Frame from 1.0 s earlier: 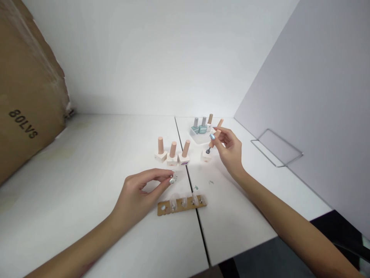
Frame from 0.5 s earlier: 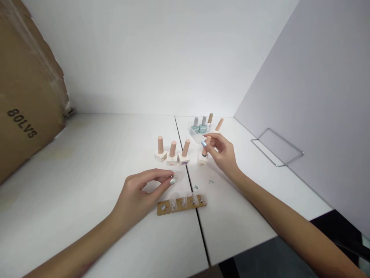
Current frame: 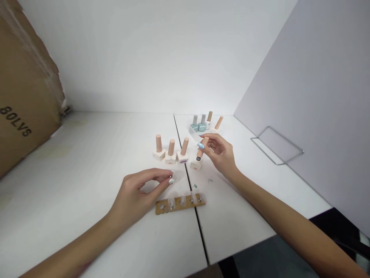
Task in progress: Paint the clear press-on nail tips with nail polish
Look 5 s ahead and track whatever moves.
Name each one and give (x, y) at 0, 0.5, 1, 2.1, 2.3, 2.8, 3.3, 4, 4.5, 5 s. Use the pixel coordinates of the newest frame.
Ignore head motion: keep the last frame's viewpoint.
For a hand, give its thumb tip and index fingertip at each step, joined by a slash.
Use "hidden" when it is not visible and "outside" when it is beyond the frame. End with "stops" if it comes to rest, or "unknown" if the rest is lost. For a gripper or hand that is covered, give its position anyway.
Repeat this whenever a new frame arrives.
nail polish brush with peach cap: (202, 148) (207, 143) (206, 144) (192, 161) (192, 160) (192, 161) (194, 160) (195, 164) (190, 165) (189, 164)
left hand: (167, 180)/(171, 176) (167, 179)/(171, 177) (168, 179)/(171, 177) (173, 181)/(177, 179) stops
right hand: (200, 146)/(202, 138) (206, 141)/(208, 134) (205, 140)/(207, 134) (194, 158)/(198, 148) (194, 156)/(198, 146) (195, 160)/(200, 148) (197, 159)/(202, 147) (197, 162)/(203, 150) (194, 161)/(200, 151) (192, 162)/(200, 151)

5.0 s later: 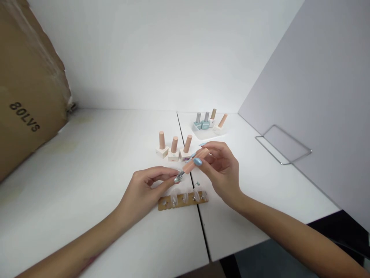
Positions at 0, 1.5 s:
nail polish brush with peach cap: (194, 161) (200, 157)

